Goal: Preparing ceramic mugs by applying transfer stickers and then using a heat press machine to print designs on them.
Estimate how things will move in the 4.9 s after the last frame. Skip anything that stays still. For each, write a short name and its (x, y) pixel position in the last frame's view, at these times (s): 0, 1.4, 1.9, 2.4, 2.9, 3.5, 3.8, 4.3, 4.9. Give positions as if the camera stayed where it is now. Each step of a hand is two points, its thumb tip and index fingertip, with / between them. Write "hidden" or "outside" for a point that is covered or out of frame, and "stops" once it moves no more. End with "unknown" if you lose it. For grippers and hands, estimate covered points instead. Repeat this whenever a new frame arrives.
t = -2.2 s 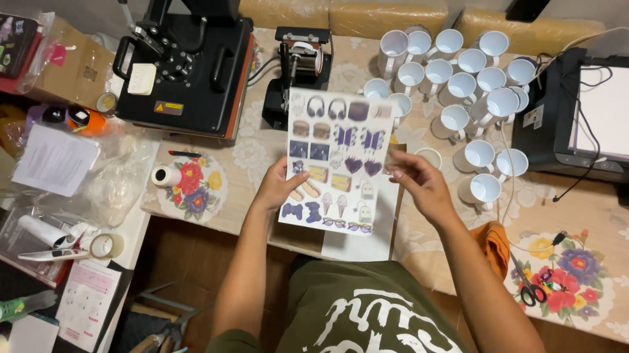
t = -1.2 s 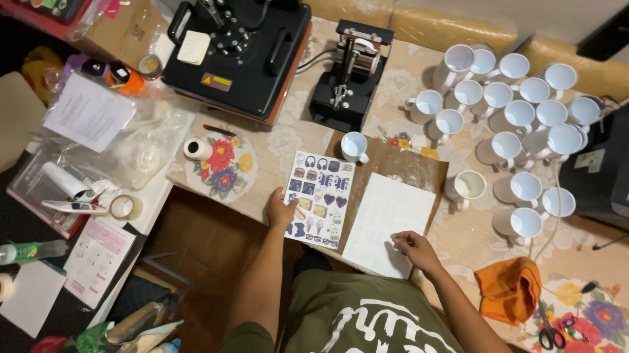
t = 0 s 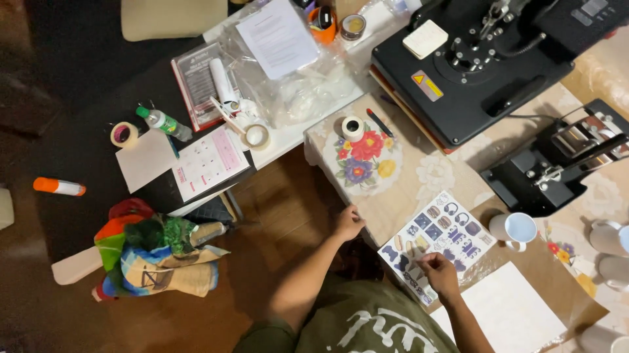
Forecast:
Sublistick paper packet: (208, 164) (208, 164) (208, 164) (207, 160) (197, 159) (192, 168) (160, 159) (277, 118) (517, 265)
left hand: (365, 221)/(360, 211) (225, 165)/(237, 175) (249, 178)/(233, 171) (244, 178)/(242, 182) (210, 177)/(218, 182) (198, 178)/(201, 179) (172, 177)/(165, 172) (266, 130)/(271, 112) (482, 234)/(483, 232)
right hand: (421, 261)/(422, 264) (349, 222)/(348, 222) (349, 223)/(350, 221) (347, 210)/(349, 209) (331, 173)/(333, 172) (283, 152)/(290, 148) (259, 147)/(268, 147) (359, 138)/(337, 133) (557, 286)/(589, 290)

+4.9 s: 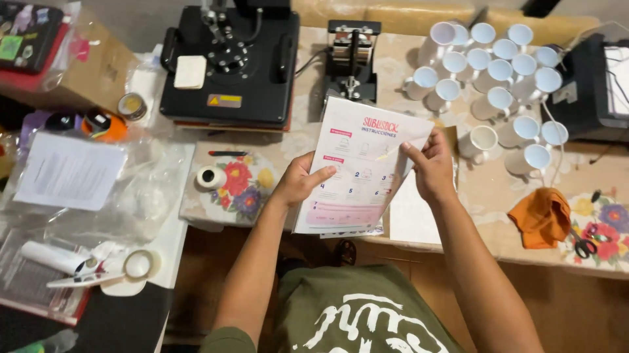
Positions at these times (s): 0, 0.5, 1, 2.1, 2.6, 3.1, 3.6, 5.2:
Sublistick paper packet: (362, 167) (404, 154) (465, 115) (527, 128) (498, 127) (499, 132) (493, 137) (481, 138)
left hand: (337, 166)/(337, 164) (375, 159)/(375, 159) (399, 152)/(407, 136) (456, 158)/(459, 152) (447, 143)/(446, 144) (452, 145)/(449, 147) (449, 145)/(446, 147) (445, 144)/(444, 144)
right hand: (404, 145)/(416, 130) (456, 136)/(464, 131) (480, 136)/(489, 119) (576, 118)/(550, 116) (526, 89)/(503, 89) (475, 95)/(474, 86) (465, 92)/(457, 89) outside

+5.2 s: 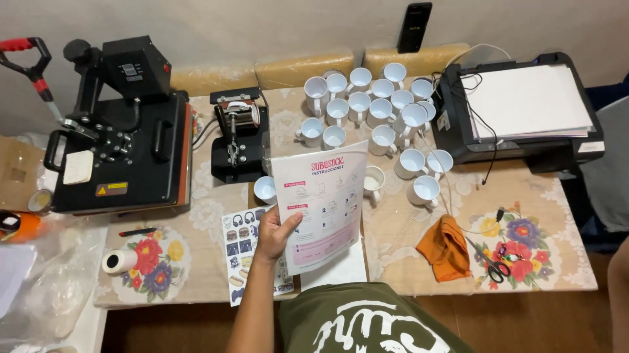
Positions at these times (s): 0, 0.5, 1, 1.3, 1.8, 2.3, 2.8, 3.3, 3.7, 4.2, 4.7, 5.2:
Sublistick paper packet: (320, 206) (327, 205) (324, 202) (323, 206) (326, 212) (302, 208) (312, 204) (320, 208) (320, 200) (311, 204) (315, 194) (320, 198)
left hand: (304, 208)/(303, 208) (312, 209)/(310, 208) (302, 209)/(307, 194) (306, 211)/(308, 208) (303, 220)/(304, 217) (281, 213)/(283, 210) (291, 213)/(293, 211) (309, 223)/(311, 217) (309, 216)/(310, 212) (302, 215)/(304, 211) (299, 212)/(301, 207) (310, 215)/(310, 207)

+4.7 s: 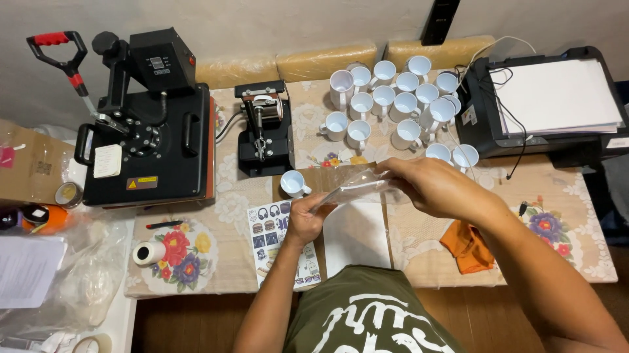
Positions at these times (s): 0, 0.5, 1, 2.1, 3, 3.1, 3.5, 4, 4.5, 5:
Sublistick paper packet: (356, 187) (355, 191) (345, 203) (350, 203) (347, 204) (347, 204) (347, 204) (351, 206) (352, 196) (245, 198)
blank glossy transfer sheet: hidden hidden hidden hidden hidden hidden hidden (346, 186) (431, 91) (369, 158)
left hand: (336, 204)/(339, 200) (343, 207)/(342, 199) (337, 212)/(334, 201) (339, 211)/(334, 203) (339, 212)/(334, 203) (339, 212)/(333, 201) (339, 213)/(332, 202) (341, 211)/(334, 205) (332, 213)/(329, 209) (237, 221)/(234, 224)
right hand: (394, 183)/(380, 174) (384, 188)/(376, 181) (359, 208)/(358, 202) (362, 202)/(356, 195) (375, 204)/(370, 206) (372, 204)/(368, 207) (379, 207)/(374, 214) (383, 186)/(380, 193) (524, 80)/(499, 78) (425, 163)/(430, 152)

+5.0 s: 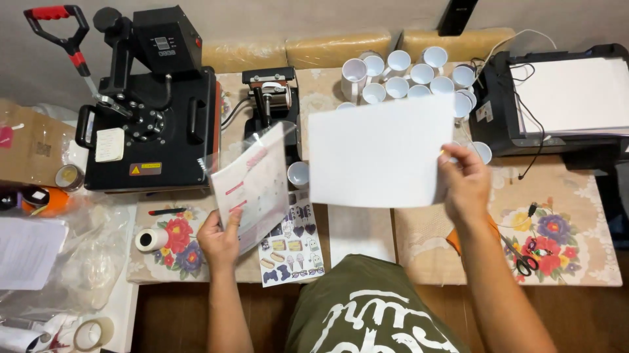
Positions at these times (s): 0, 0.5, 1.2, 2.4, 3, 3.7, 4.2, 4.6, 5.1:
Sublistick paper packet: (252, 188) (229, 205) (296, 201) (350, 201) (351, 209) (342, 214) (347, 213) (371, 212) (430, 218)
blank glossy transfer sheet: (381, 152) (344, 239) (349, 234) stops
left hand: (243, 211)/(239, 214) (221, 219)/(218, 221) (270, 220)/(265, 212) (325, 211)/(303, 190) (322, 217)/(315, 216) (320, 221)/(321, 217) (327, 217)/(328, 216) (335, 210)/(333, 207) (370, 194)/(363, 164)
right hand: (440, 160)/(446, 149) (384, 242)/(390, 237) (346, 191)/(366, 142) (384, 194)/(396, 174) (379, 213)/(382, 201) (375, 220)/(378, 218) (379, 219)/(380, 219) (403, 246)/(401, 208) (460, 212)/(461, 219)

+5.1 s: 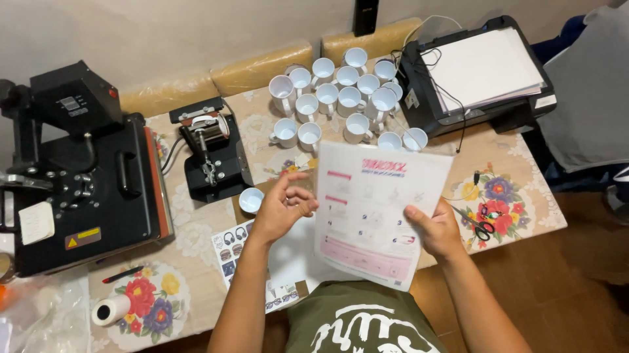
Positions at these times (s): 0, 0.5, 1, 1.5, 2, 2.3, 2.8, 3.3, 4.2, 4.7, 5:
Sublistick paper packet: (377, 214) (525, 89) (476, 83) (460, 80) (464, 74) stops
orange cloth: (437, 217) (437, 217) (437, 217) (437, 217) (437, 217) (437, 217) (437, 217) (437, 217) (437, 218) (303, 170) (224, 159)
thin black cable: (460, 106) (460, 106) (460, 106) (460, 106) (443, 116) (437, 141) (443, 135) (452, 129) (447, 107) (447, 107) hidden
white cable with black plug: (424, 150) (424, 150) (424, 150) (424, 150) (424, 150) (424, 150) (430, 128) (436, 120) (432, 99) stops
left hand: (318, 204)/(307, 176) (358, 211)/(351, 205) (372, 217)/(364, 213) (381, 218)/(373, 215) (380, 229)/(372, 226) (368, 241)/(360, 239) (364, 243)/(357, 241) (378, 237)/(370, 235) (269, 227)/(264, 227) (208, 158)/(198, 156) (203, 121)/(185, 120)
right hand: (404, 201)/(406, 208) (575, 86)/(575, 80) (520, 72)/(524, 70) (492, 89)/(493, 100) (442, 145)/(441, 146) (438, 168)/(443, 173) (467, 161)/(458, 161) (509, 161)/(501, 157) (437, 206)/(449, 209) (328, 159)/(341, 140) (241, 168)/(232, 145)

